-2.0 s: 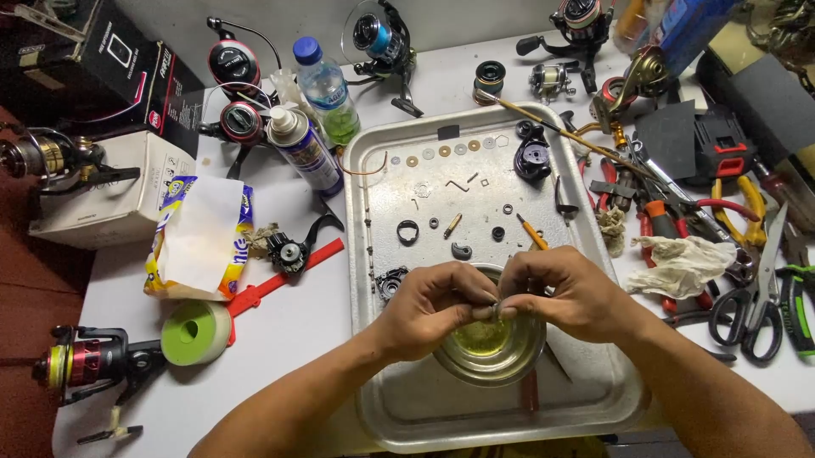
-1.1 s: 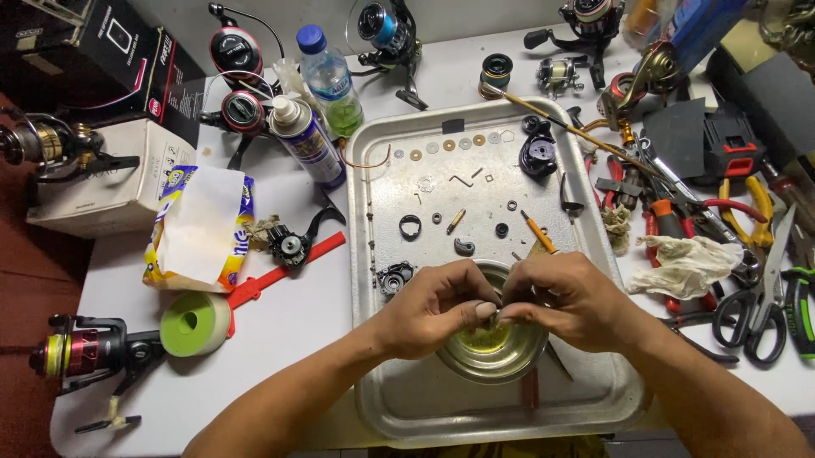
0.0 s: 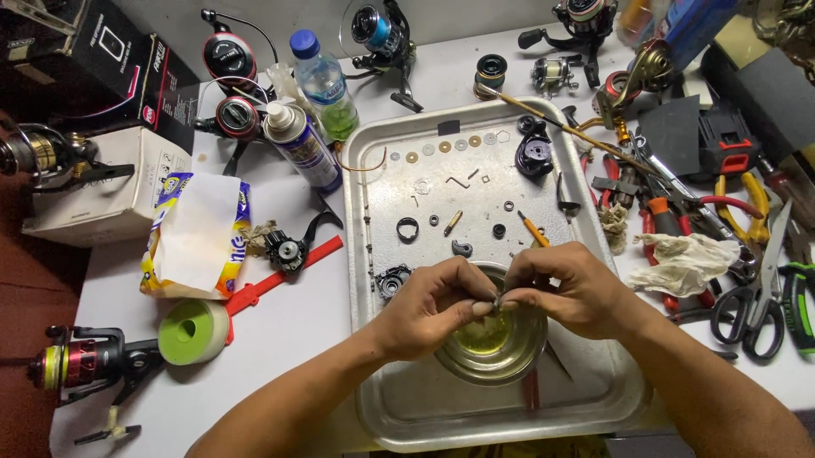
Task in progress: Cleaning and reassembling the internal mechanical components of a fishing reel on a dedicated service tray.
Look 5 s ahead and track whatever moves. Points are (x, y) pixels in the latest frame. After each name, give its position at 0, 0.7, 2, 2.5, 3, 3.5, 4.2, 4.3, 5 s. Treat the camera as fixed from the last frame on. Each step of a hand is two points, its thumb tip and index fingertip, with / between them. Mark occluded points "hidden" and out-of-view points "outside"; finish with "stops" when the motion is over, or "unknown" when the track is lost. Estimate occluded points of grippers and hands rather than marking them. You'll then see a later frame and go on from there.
small metal roller: (495, 305) (494, 302) hidden hidden hidden (471, 279) (484, 280) (484, 282) hidden
small dark sandpaper piece: hidden (512, 307) (525, 307) (523, 303) (558, 228) (518, 207) stops
crumpled white tissue: (684, 263) (684, 263) (684, 263) (684, 263) (684, 263) (684, 263) (703, 216) (687, 215) (460, 265)
left hand: (487, 308)/(492, 298) (483, 306)/(486, 297) (488, 317)/(500, 267) (491, 323)/(504, 264) (477, 296)/(479, 236) (474, 291)/(477, 262) (478, 292)/(473, 270) (478, 296)/(473, 274) (466, 279)/(467, 275)
right hand: (501, 296)/(504, 295) (505, 305)/(510, 303) (501, 306)/(494, 301) (503, 311)/(500, 303) (547, 239)/(549, 232) (586, 209)/(592, 170) (745, 231)/(751, 201) (691, 222)/(744, 195) (485, 277)/(479, 237)

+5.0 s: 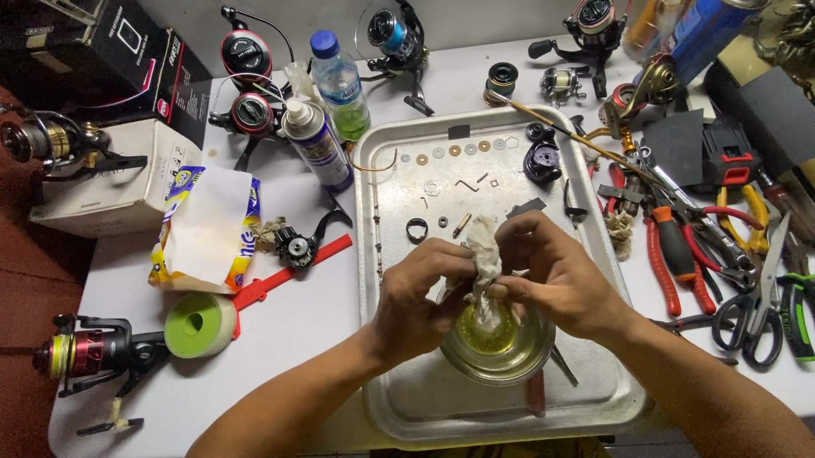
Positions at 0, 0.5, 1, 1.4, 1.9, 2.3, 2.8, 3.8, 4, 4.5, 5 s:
crumpled white tissue: (483, 261) (510, 257) (496, 256) (469, 283) (459, 258) (455, 252) (448, 245) (489, 258) (497, 265) (478, 265) (489, 282)
left hand: (480, 278)/(483, 274) (478, 284)/(488, 237) (489, 281)/(493, 266) (481, 303)/(463, 292) (467, 268)/(458, 267) (468, 261)/(449, 241) (461, 249)/(451, 234) (470, 266)/(493, 254) (489, 277)/(496, 252) (472, 260)/(482, 270) (478, 274)/(474, 292)
right hand: (498, 277)/(493, 238) (498, 260)/(489, 278) (510, 260)/(501, 298) (483, 280)/(486, 284) (514, 235)/(500, 245) (495, 344)/(488, 317) (504, 425)/(508, 432) (505, 261)/(507, 235) (504, 271)/(500, 246) (482, 292)/(482, 256) (487, 302)/(491, 284)

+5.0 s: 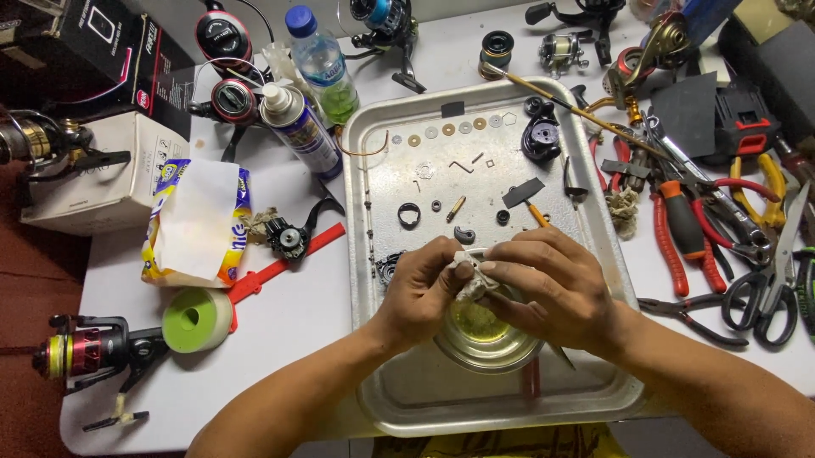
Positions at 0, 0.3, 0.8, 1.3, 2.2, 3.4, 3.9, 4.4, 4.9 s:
small metal roller: hidden hidden hidden hidden (477, 275) (473, 295) (485, 285) (483, 290) (480, 306)
crumpled white tissue: (471, 276) (471, 270) (484, 267) (476, 269) (439, 241) stops
left hand: (469, 263)/(465, 281) (464, 256)/(470, 267) (487, 267)/(489, 282) (469, 256)/(466, 285) (444, 234)/(448, 255) stops
right hand: (478, 292)/(481, 274) (492, 280)/(481, 269) (499, 271)/(492, 254) (485, 272)/(480, 263) (484, 276)/(480, 266) (490, 309)/(490, 299) (489, 294)/(493, 284) (495, 308)/(502, 302) (495, 307)/(494, 291)

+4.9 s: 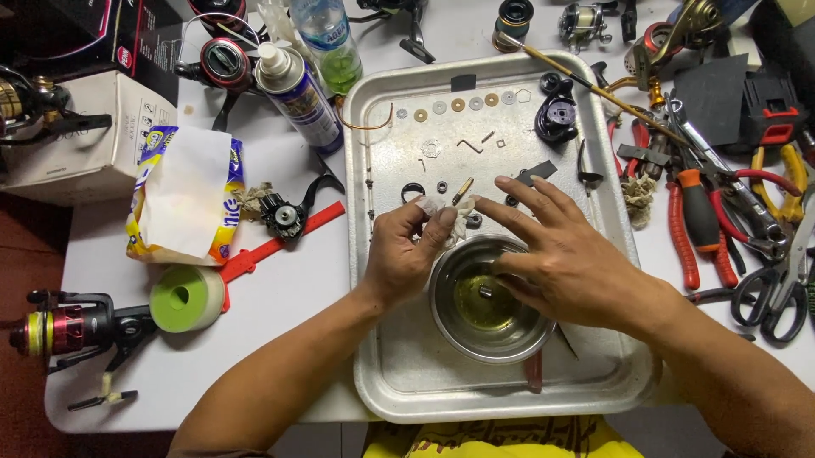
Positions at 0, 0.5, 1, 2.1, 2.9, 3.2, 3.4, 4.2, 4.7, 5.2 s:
small metal roller: (485, 293) (487, 277) (490, 258) (511, 231) hidden hidden hidden hidden hidden hidden
crumpled white tissue: (448, 218) (449, 217) (456, 215) (483, 247) (469, 240) (477, 255) (486, 253) (480, 247) (492, 243) (483, 231)
left hand: (453, 216)/(452, 234) (450, 216)/(446, 239) (458, 215)/(461, 215) (457, 237)/(460, 211) (455, 233)/(472, 255) (464, 245)/(467, 292) (488, 255)/(489, 266) (473, 238)/(477, 220) (485, 248)/(511, 240) (480, 234)/(492, 227)
right hand: (501, 294)/(501, 278) (484, 303)/(498, 287) (497, 273)/(499, 250) (508, 244)/(518, 225) (504, 254)/(502, 223) (501, 270)/(494, 249) (501, 262)/(493, 237) (504, 279)/(506, 259) (506, 256)/(503, 247) (515, 242)/(521, 224)

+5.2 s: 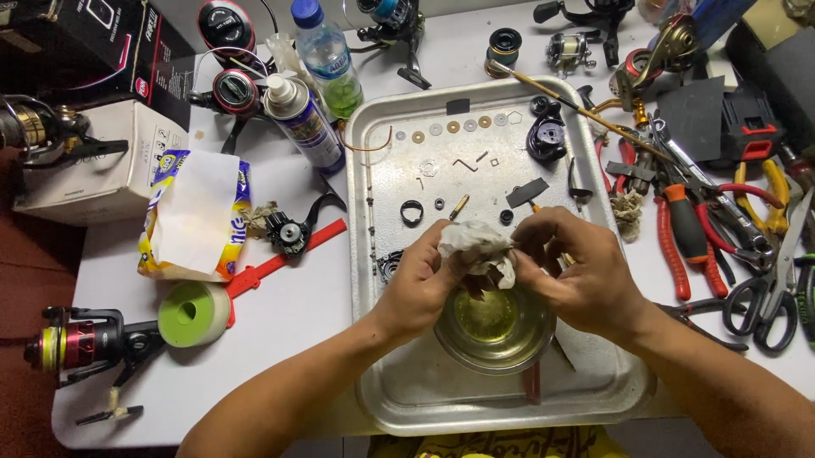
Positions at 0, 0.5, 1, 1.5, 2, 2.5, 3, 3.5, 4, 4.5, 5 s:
crumpled white tissue: (478, 246) (465, 249) (482, 260) (482, 255) (489, 270) (486, 272) (491, 274) (493, 262) (486, 259) (479, 265) (484, 271)
left hand: (474, 248)/(485, 241) (473, 259)/(477, 233) (500, 276)/(497, 263) (456, 252)/(499, 233) (487, 269)/(493, 265) (486, 272)/(491, 274) (489, 274)/(498, 274) (483, 255)/(492, 248) (488, 273)/(490, 262) (467, 254)/(481, 264) (485, 268)/(486, 280)
right hand: (507, 256)/(513, 239) (489, 277)/(484, 261) (500, 264)/(489, 258) (502, 259)/(498, 247) (507, 269)/(502, 264) (504, 274)/(496, 261) (501, 275)/(494, 261) (511, 268)/(512, 255) (500, 271)/(490, 256) (506, 278)/(499, 267) (500, 274)/(493, 265)

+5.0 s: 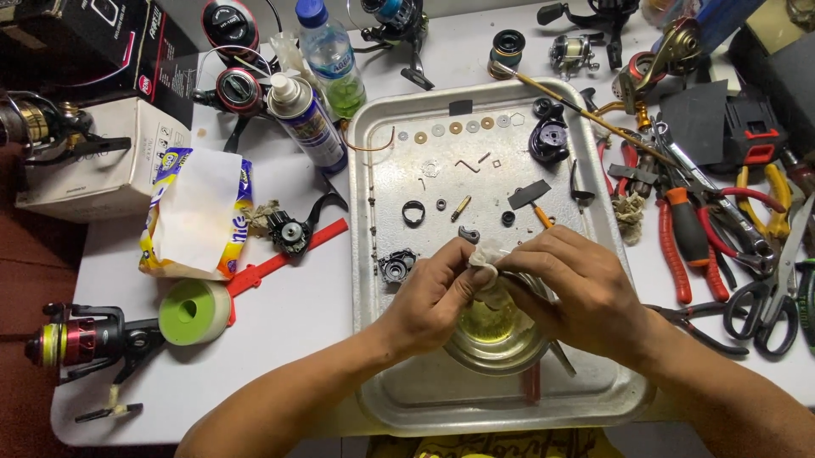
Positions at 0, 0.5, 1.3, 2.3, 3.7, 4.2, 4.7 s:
small metal roller: (495, 266) (495, 267) (492, 269) hidden (519, 214) (458, 178) hidden
crumpled white tissue: (486, 272) (485, 266) (485, 265) (490, 240) (456, 207) (405, 173) (438, 193)
left hand: (487, 269)/(488, 281) (481, 279)/(486, 260) (480, 287)/(484, 214) (483, 265)/(475, 236) (433, 227)/(417, 187) (390, 188)/(392, 162) (420, 200)/(416, 181)
right hand: (503, 275)/(495, 266) (506, 272)/(502, 257) (503, 275)/(500, 265) (506, 261)/(507, 249) (528, 223)/(525, 208) (463, 180)/(459, 172) (472, 188)/(463, 172)

